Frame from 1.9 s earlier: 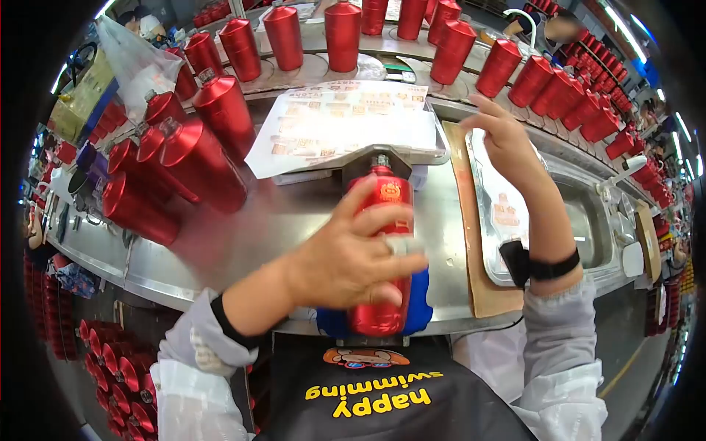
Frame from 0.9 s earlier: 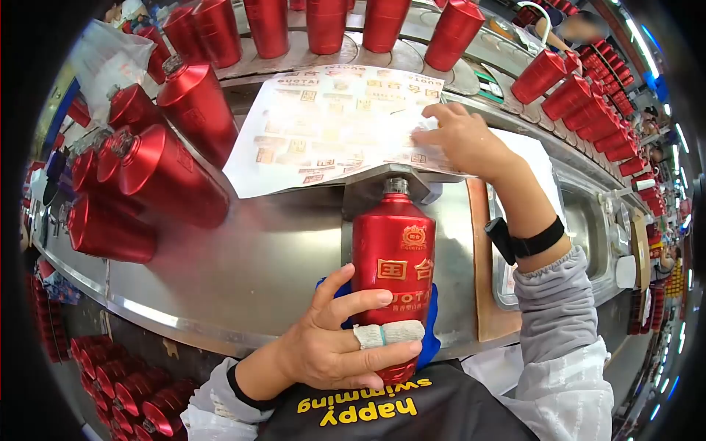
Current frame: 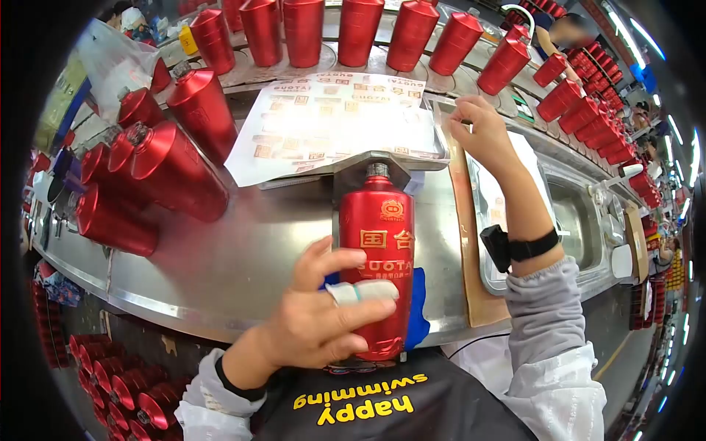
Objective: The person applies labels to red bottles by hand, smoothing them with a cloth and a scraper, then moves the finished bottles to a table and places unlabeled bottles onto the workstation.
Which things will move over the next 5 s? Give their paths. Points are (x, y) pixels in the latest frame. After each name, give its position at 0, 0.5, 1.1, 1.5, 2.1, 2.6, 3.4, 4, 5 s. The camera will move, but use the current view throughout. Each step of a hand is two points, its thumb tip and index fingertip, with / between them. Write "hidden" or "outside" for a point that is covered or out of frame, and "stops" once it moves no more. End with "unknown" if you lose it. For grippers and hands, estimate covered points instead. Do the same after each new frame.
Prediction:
red bottle: (376, 265) (394, 307) (383, 276) (383, 288) (384, 283) (385, 273) (383, 284) stops
small square gold label: (446, 121) (471, 199) (509, 186) (395, 329) (401, 321) (496, 175) (393, 316) stops
yellow scraper: hidden (522, 201) (475, 252) (443, 282) hidden hidden hidden hidden hidden
left hand: (371, 340)/(386, 300) (450, 223)/(444, 208) (368, 274)/(343, 218) (364, 307)/(342, 240) (378, 318)/(337, 250) (372, 312)/(343, 248) (391, 325)/(342, 257) (391, 303)/(343, 240) (396, 303)/(343, 236)
right hand: (450, 123)/(455, 121) (483, 207)/(486, 197) (509, 184)/(510, 181) (417, 323)/(430, 314) (425, 306)/(433, 300) (498, 171)/(502, 169) (402, 311)/(414, 302) (413, 310)/(419, 299) (411, 315)/(419, 300)

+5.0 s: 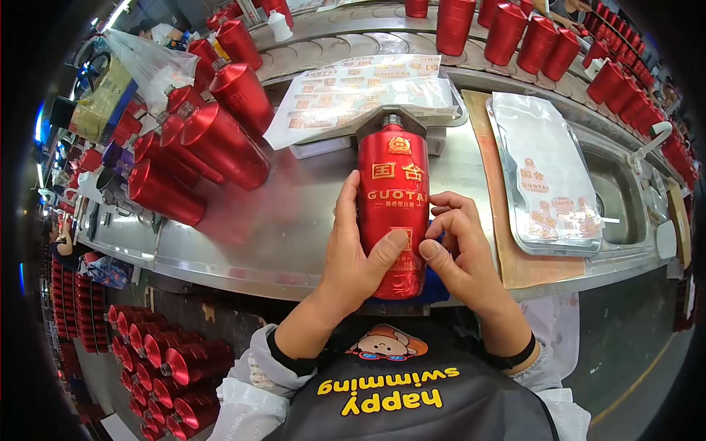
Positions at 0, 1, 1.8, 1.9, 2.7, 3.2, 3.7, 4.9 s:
yellow scraper: hidden hidden (460, 214) (460, 226) (412, 285) (434, 285) (421, 277) (469, 237)
left hand: (401, 230)/(356, 175) (393, 230)/(357, 175) (391, 254)/(368, 179) (405, 291)/(410, 218) (381, 309)/(375, 250) (393, 312)/(416, 253) (387, 278)/(400, 221) (354, 153)/(375, 157)
right hand: (419, 247)/(430, 235) (428, 241)/(442, 215) (462, 217)/(470, 199) (461, 226)/(467, 208) (421, 302)/(424, 294) (436, 297)/(445, 282) (430, 251)/(430, 242) (473, 238)/(466, 208)

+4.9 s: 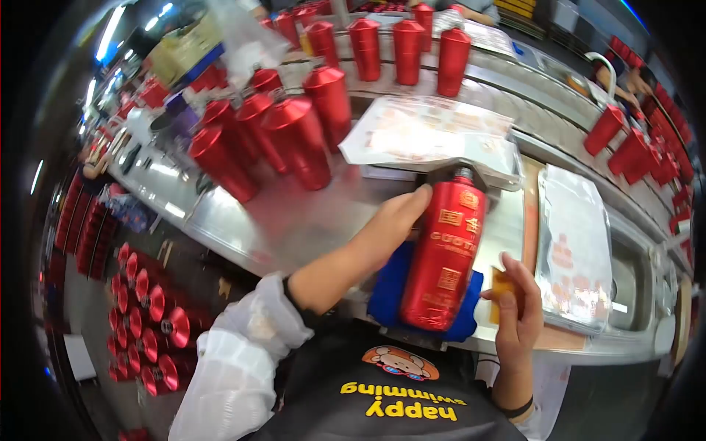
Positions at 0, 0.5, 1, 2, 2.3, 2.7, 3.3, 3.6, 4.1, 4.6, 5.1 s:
red bottle: (446, 251) (415, 291) (176, 435) hidden hidden hidden hidden hidden hidden hidden hidden
red bottle: hidden hidden hidden hidden (505, 74) (537, 87) (438, 276) (437, 256) (441, 250) (448, 249) (445, 242)
small square gold label: (448, 281) (431, 331) (194, 433) hidden hidden hidden hidden hidden hidden hidden hidden
gold GUOTAI label: (563, 254) hidden hidden hidden hidden hidden hidden hidden (560, 253) (595, 251) hidden
yellow scraper: (502, 292) (493, 313) (326, 335) hidden hidden hidden (505, 230) hidden hidden hidden hidden
left hand: (428, 193)/(440, 200) (413, 195)/(425, 197) (139, 430)/(139, 423) (119, 388)/(108, 387) (146, 328)/(134, 301) (284, 206)/(279, 175) (448, 214)/(473, 214) (449, 205)/(458, 215) (450, 236)/(431, 190) (453, 237)/(430, 189) (447, 237)/(425, 192)
right hand: (505, 294)/(506, 267) (513, 309)/(501, 287) (347, 348)/(337, 348) (485, 77)/(477, 71) (527, 52)/(520, 38) (542, 64)/(550, 64) (495, 180)/(485, 181) (507, 216)/(500, 206) (581, 264)/(572, 250) (607, 248)/(604, 246) (518, 127)/(526, 127)

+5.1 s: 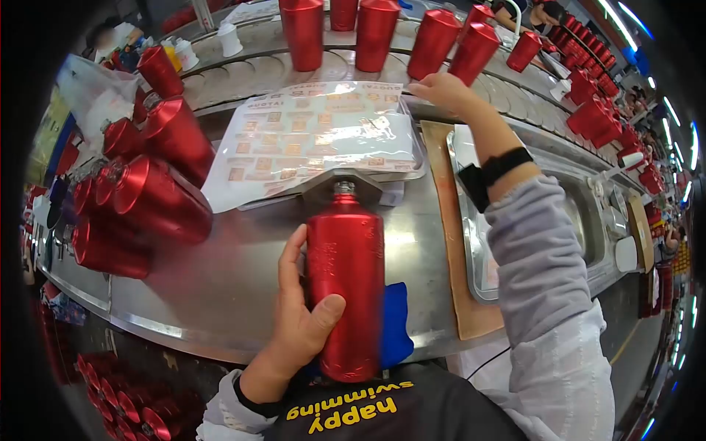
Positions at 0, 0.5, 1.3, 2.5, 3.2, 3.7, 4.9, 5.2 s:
red bottle: (346, 287) (342, 286) (353, 307) (349, 309) (348, 308) (350, 309) (354, 305) (357, 299)
gold GUOTAI label: (377, 93) (387, 88) (421, 103) (471, 227) (444, 307) (423, 363) (483, 189) (488, 173)
yellow scraper: hidden hidden (449, 197) hidden hidden (457, 293) hidden hidden
left hand: (342, 300)/(305, 229) (337, 299)/(303, 228) (401, 103)/(407, 110) (333, 257)/(331, 219) (350, 367)/(341, 319) (355, 367)/(332, 306) (309, 271)/(319, 223) (317, 271)/(317, 220)
right hand: (413, 94)/(424, 91) (404, 79)/(408, 77) (452, 141)/(433, 129) (501, 209)/(512, 205) (482, 280)/(495, 273) (461, 332)/(472, 330) (496, 166)/(500, 163) (489, 162)/(492, 161)

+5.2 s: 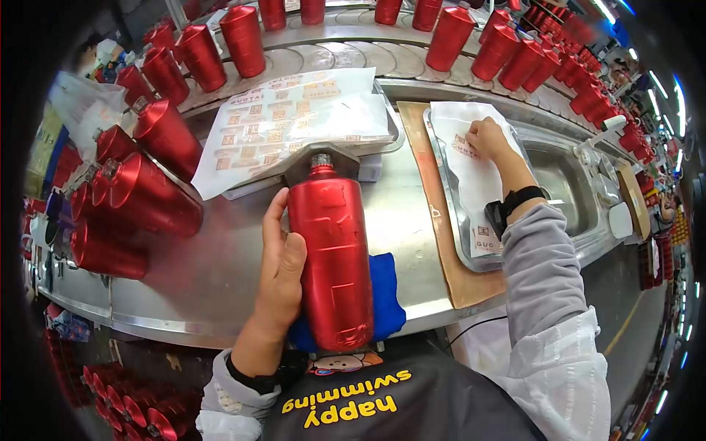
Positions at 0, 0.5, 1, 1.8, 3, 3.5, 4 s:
red bottle: (332, 256) (325, 265) (326, 265) (320, 263) (323, 261) stops
gold GUOTAI label: (467, 146) (412, 192) (332, 220) (334, 268) (328, 234) (334, 234) (335, 235)
left hand: (292, 232)/(295, 192) (284, 231)/(295, 194) (318, 232)/(291, 188) (281, 227)/(289, 192) (319, 244)/(288, 192) (325, 247)/(288, 190) (302, 231)/(287, 187)
right hand: (468, 135)/(471, 134) (432, 174)/(440, 163) (341, 198)/(349, 190) (355, 234)/(369, 220) (332, 190)/(343, 189) (348, 243)/(359, 185) (354, 240)/(360, 186)

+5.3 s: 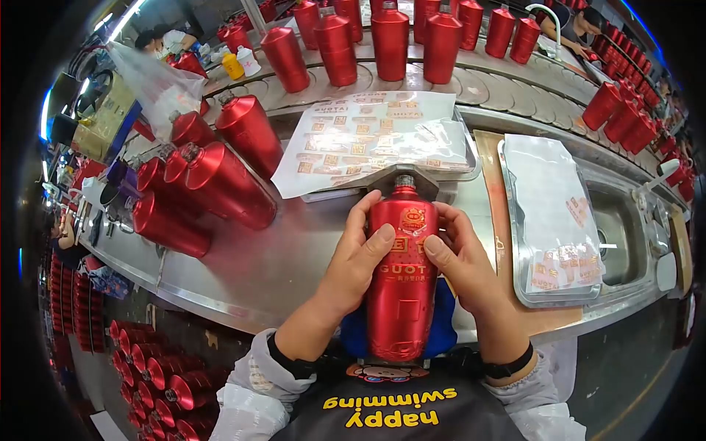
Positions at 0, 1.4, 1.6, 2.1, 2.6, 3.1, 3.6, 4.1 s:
left hand: (387, 225)/(382, 196) (386, 223)/(385, 187) (391, 225)/(386, 190) (383, 218)/(389, 192) (382, 221)/(385, 189) (402, 226)/(382, 191) (409, 229)/(386, 191) (406, 315)/(426, 254)
right hand: (429, 236)/(430, 206) (427, 235)/(429, 206) (430, 234)/(429, 207) (422, 236)/(427, 206) (432, 231)/(428, 205) (448, 229)/(433, 210) (426, 247)/(433, 206) (435, 255)/(439, 210)

